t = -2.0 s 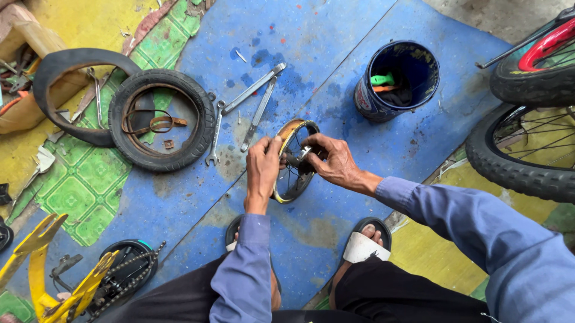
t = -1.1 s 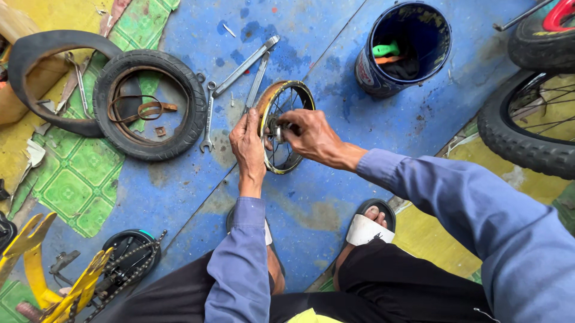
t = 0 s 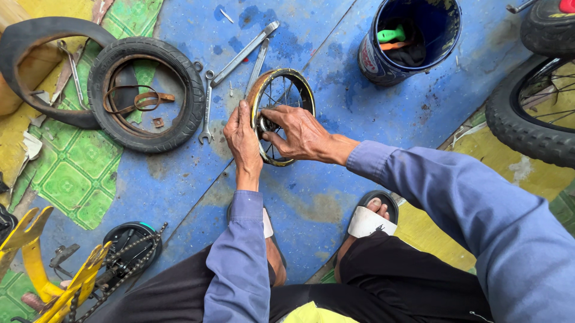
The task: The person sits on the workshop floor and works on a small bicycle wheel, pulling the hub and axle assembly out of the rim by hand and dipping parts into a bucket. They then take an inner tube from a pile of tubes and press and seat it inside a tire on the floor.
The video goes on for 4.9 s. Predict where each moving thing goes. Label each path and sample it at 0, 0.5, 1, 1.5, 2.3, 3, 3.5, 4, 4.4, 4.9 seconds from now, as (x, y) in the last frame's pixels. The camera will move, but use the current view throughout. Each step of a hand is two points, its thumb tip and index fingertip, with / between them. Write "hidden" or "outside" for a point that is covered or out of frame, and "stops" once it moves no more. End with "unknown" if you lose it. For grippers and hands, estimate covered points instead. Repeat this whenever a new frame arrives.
silver notched metal hub ring: (264, 126) (262, 126) (264, 128) (260, 128) (274, 123) (277, 129) (277, 128) (276, 127) (271, 127) (269, 127)
right hand: (268, 138)/(265, 112) (267, 137)/(262, 115) (269, 137)/(267, 129) (264, 138)/(265, 130) (275, 135)/(272, 113) (278, 141)/(273, 119) (281, 138)/(270, 120) (283, 138)/(271, 116) (275, 140)/(269, 117) (274, 138)/(271, 123)

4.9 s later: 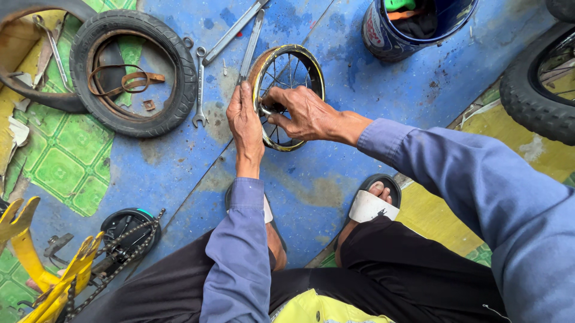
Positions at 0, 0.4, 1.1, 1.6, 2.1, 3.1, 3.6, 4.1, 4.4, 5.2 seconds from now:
silver notched metal hub ring: (266, 108) (265, 108) (264, 108) (262, 109) (259, 111) stops
left hand: (242, 85)/(259, 80) (243, 85)/(259, 81) (242, 85)/(260, 81) (239, 87)/(255, 84) (232, 88)/(251, 86) (221, 93)/(245, 103) (216, 95)/(243, 102) (215, 96)/(244, 101) (221, 96)/(244, 96) (229, 92)/(248, 94)
right hand: (272, 120)/(268, 104) (272, 116)/(272, 106) (269, 120)/(270, 107) (268, 122)/(270, 111) (263, 124)/(267, 96) (261, 125)/(257, 104) (260, 124)/(263, 106) (259, 124)/(264, 102) (260, 123)/(265, 104) (264, 116)/(260, 107)

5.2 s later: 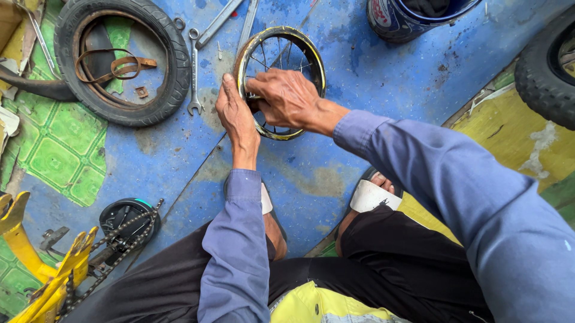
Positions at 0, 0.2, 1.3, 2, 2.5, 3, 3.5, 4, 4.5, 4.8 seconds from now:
small yellow spoked wheel with axle: (280, 83) (283, 83) (290, 82) (326, 68) (343, 71) (338, 66) (336, 65) stops
silver notched metal hub ring: (252, 97) (255, 96) (272, 90) hidden hidden hidden hidden hidden hidden (326, 81)
left hand: (225, 77)/(246, 79) (227, 76)/(249, 79) (260, 81)/(266, 93) (318, 83)/(295, 90) (343, 89)/(312, 86) (331, 87)/(307, 83) (323, 89)/(307, 78) stops
right hand: (262, 103)/(258, 93) (264, 104)/(260, 96) (282, 91)/(279, 79) (322, 96)/(316, 99) (340, 104)/(335, 103) (330, 102)/(326, 100) (326, 97)/(326, 82) (326, 97)/(324, 73) (322, 91)/(322, 72) (320, 86)/(318, 70)

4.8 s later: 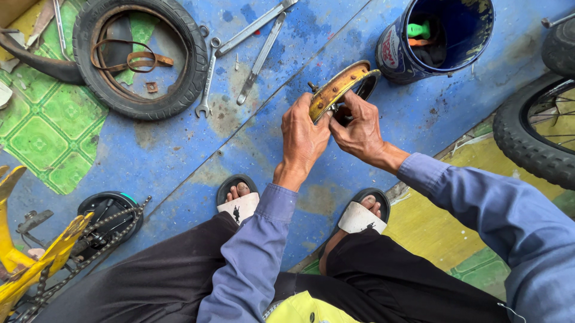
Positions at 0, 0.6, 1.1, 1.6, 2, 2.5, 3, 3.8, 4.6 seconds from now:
small yellow spoked wheel with axle: (342, 93) (340, 93) (325, 101) (319, 104) (316, 102) (315, 102) (310, 104) (324, 104) (345, 93)
silver notched metal hub ring: (333, 107) (330, 108) (320, 107) (310, 107) (303, 106) (305, 100) (337, 93) (342, 98) (366, 105)
left hand: (329, 111)/(317, 106) (325, 110)/(314, 106) (304, 94)/(304, 106) (296, 95)/(293, 104) (301, 107)/(289, 103) (299, 106)/(285, 107) (294, 102)/(286, 112) (319, 108)/(308, 114) (344, 101)/(329, 106)
right hand: (328, 111)/(328, 96) (325, 109)/(325, 98) (317, 109)/(314, 93) (310, 101)/(304, 92) (310, 101)/(300, 94) (308, 99)/(304, 89) (342, 81)/(336, 81) (347, 90)/(341, 86) (372, 94)/(365, 88)

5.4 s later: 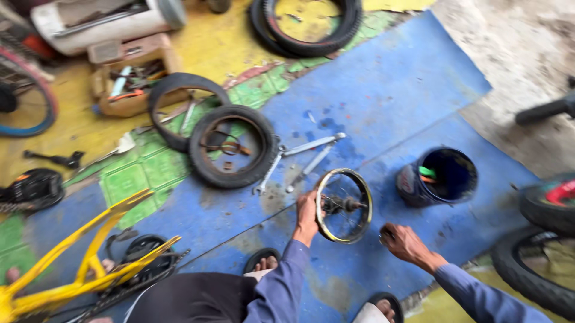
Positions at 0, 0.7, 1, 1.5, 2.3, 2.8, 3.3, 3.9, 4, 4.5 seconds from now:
small yellow spoked wheel with axle: (343, 205) (347, 200) (351, 202) (351, 196) (348, 196) (356, 191) (357, 194) (351, 199) (351, 198) (355, 195)
silver notched metal hub ring: (385, 238) (373, 240) stops
left hand: (316, 186)/(323, 193) (335, 186)/(338, 196) (338, 187)/(345, 199) (342, 185)/(341, 192) (336, 182)/(337, 189) (347, 183)/(344, 191) (358, 180)/(352, 190) (349, 172)/(347, 182) (350, 170)/(348, 180) (364, 166)/(360, 181)
right hand: (382, 236)/(383, 233) (371, 240)/(374, 238) (376, 229)/(375, 222) (352, 205)/(349, 201) (344, 214)/(346, 194) (351, 212)/(352, 200) (356, 217)/(359, 209) (356, 204)/(355, 195) (359, 204)/(360, 195) (361, 202)/(363, 196)

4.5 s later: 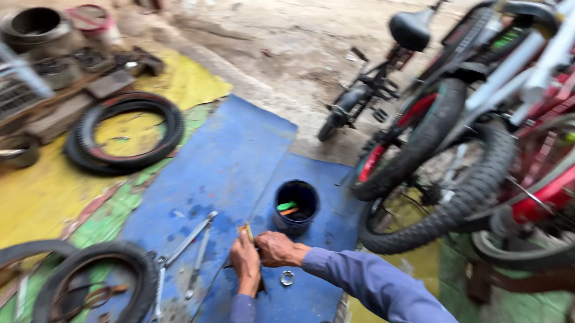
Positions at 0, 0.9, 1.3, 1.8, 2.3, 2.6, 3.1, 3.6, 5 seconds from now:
left hand: (242, 226)/(249, 238) (240, 224)/(246, 236) (235, 237)/(246, 252) (232, 246)/(245, 256) (247, 248)/(256, 251) (249, 250)/(255, 252) (246, 249)/(255, 251) (253, 244)/(256, 243) (246, 244)/(256, 254)
right hand: (259, 255)/(258, 249) (258, 249)/(258, 248) (275, 221)/(276, 218) (286, 203)/(291, 206) (287, 202)/(290, 203) (287, 202)/(290, 203) (289, 206)/(289, 199) (290, 201)/(293, 202) (289, 202)/(293, 205)

